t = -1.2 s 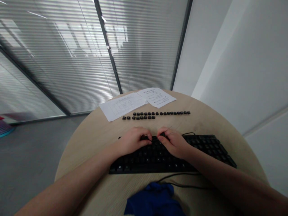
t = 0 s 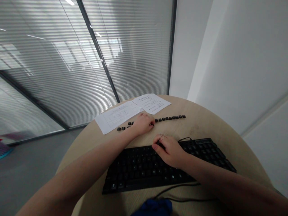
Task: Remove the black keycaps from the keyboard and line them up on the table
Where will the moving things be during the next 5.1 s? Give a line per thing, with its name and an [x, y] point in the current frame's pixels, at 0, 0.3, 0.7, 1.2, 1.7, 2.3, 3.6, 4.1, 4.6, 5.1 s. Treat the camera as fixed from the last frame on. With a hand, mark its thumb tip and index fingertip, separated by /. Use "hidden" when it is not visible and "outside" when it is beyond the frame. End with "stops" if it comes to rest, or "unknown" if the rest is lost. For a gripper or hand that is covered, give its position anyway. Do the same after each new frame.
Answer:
black wire keycap puller: [160, 143] [160, 144] [159, 142] [162, 138] [164, 139] [161, 146] [163, 144] [163, 144] [164, 140] [159, 146]
left hand: [151, 126]/[153, 126] [152, 125]/[153, 125] [143, 132]/[143, 133] [141, 145]/[139, 147] [140, 145]/[137, 149] [140, 145]/[136, 149] [140, 145]/[136, 149] [140, 145]/[136, 149] [140, 145]/[141, 143] [145, 149]/[148, 148]
right hand: [152, 146]/[154, 148] [152, 145]/[154, 148] [153, 144]/[154, 147] [156, 139]/[158, 143] [158, 139]/[162, 144] [155, 151]/[157, 153] [159, 147]/[159, 150] [159, 145]/[160, 149] [159, 142]/[160, 144] [155, 150]/[153, 150]

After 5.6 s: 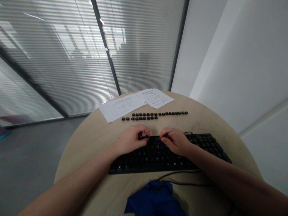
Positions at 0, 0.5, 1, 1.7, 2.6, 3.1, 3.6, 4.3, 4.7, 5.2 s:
black wire keycap puller: [166, 136] [168, 137] [166, 139] [168, 137] [169, 128] [168, 130] [166, 133] [170, 129] [168, 129] [167, 131]
black keycap: [147, 137] [156, 118] [158, 118] [160, 118] stops
black keyboard: [169, 154] [169, 154] [169, 154] [169, 154] [162, 153] stops
left hand: [146, 139]/[148, 138] [154, 120]/[156, 120] [158, 118]/[159, 118] [151, 128]/[149, 128] [142, 139]/[145, 140] [142, 139]/[146, 140] [142, 139]/[146, 139] [142, 138]/[146, 139] [148, 138]/[151, 135] [152, 139]/[155, 139]
right hand: [159, 137]/[159, 140] [160, 139]/[160, 141] [159, 141]/[160, 141] [161, 138]/[162, 139] [164, 129]/[166, 133] [163, 131]/[164, 136] [160, 138]/[162, 141] [168, 125]/[167, 131] [165, 129]/[164, 131] [163, 131]/[162, 135]

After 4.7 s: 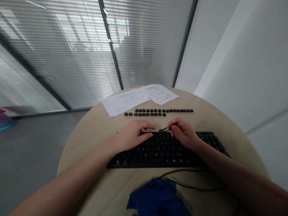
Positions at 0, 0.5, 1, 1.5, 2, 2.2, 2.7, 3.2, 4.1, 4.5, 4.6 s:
black wire keycap puller: [173, 126] [173, 128] [197, 108] [196, 107] [196, 107] [196, 107] [190, 110] [176, 126] [174, 132] [178, 130] [180, 128]
black keycap: [161, 131] [160, 132] [169, 115] [168, 115] stops
left hand: [151, 134]/[154, 131] [155, 135]/[159, 135] [165, 116]/[168, 116] [166, 116]/[166, 116] [166, 114]/[166, 114] [165, 111]/[166, 109] [146, 129]/[146, 127] [149, 136]/[152, 133] stops
right hand: [170, 125]/[168, 128] [168, 128]/[166, 132] [203, 99]/[194, 107] [197, 102]/[191, 108] [195, 103]/[191, 108] [195, 103]/[191, 108] [191, 103]/[187, 109] [172, 122]/[173, 129] [169, 135]/[170, 138] [176, 128]/[175, 132] [181, 123]/[178, 129]

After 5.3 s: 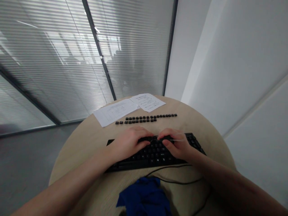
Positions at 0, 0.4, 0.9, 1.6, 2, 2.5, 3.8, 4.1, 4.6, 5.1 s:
black wire keycap puller: [166, 139] [171, 133] [182, 118] [183, 117] [182, 117] [177, 118] [167, 117] [165, 117] [163, 118] [173, 114]
black keycap: [152, 139] [157, 134] [159, 119] stops
left hand: [150, 142]/[155, 138] [154, 136]/[157, 133] [158, 120]/[159, 120] [157, 120]/[158, 119] [147, 114]/[147, 113] [136, 138]/[138, 138] [137, 142]/[141, 140] stops
right hand: [161, 141]/[159, 140] [167, 135]/[166, 136] [178, 117]/[176, 120] [179, 116]/[178, 119] [178, 116]/[177, 119] [175, 117]/[174, 121] [166, 120]/[160, 118] [163, 119]/[159, 116] [160, 120]/[160, 120] [169, 110]/[164, 112]

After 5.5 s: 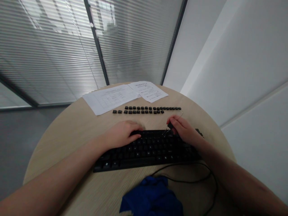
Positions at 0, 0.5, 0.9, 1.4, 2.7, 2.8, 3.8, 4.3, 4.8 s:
black wire keycap puller: [171, 125] [173, 126] [172, 129] [171, 130] [176, 128] [178, 125] [200, 107] [196, 108] [196, 108]
black keycap: hidden hidden hidden hidden [167, 134] [168, 132] [166, 107] [166, 110] [165, 111]
left hand: [140, 136]/[144, 133] [140, 136]/[144, 132] [140, 136]/[144, 133] [140, 136]/[143, 133] [161, 137]/[165, 133] [163, 135]/[167, 131] [165, 108]/[165, 107] [164, 112]/[163, 112] [163, 112]/[162, 111]
right hand: [169, 119]/[167, 125] [170, 121]/[172, 126] [169, 124]/[171, 129] [165, 135]/[166, 136] [169, 130]/[168, 132] [170, 127]/[168, 130] [198, 103]/[189, 108] [192, 105]/[188, 108] [192, 105]/[188, 110]

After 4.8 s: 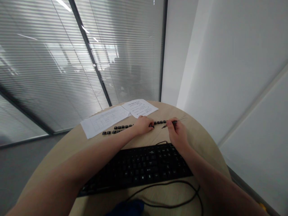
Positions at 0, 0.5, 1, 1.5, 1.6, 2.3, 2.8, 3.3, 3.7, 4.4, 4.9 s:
black wire keycap puller: [172, 123] [173, 123] [172, 123] [163, 133] [160, 139] [158, 141] [157, 144] [157, 147] [159, 145] [156, 150] [162, 144]
black keycap: hidden hidden hidden hidden hidden hidden hidden hidden hidden [145, 151] [151, 145]
left hand: [152, 128]/[152, 127] [149, 128]/[150, 128] [140, 123]/[141, 122] [123, 149]/[126, 148] [124, 150]/[126, 148] [125, 152]/[127, 153] [125, 152]/[127, 153] [125, 152]/[127, 153] [125, 152]/[127, 153] [130, 155]/[133, 154] [148, 147]/[149, 146]
right hand: [167, 121]/[167, 125] [167, 121]/[166, 125] [166, 121]/[165, 125] [154, 136]/[156, 137] [151, 141]/[154, 141] [152, 142]/[158, 146] [151, 149]/[156, 152] [150, 149]/[156, 155] [153, 145]/[158, 153] [149, 151]/[152, 158] [156, 142]/[157, 151]

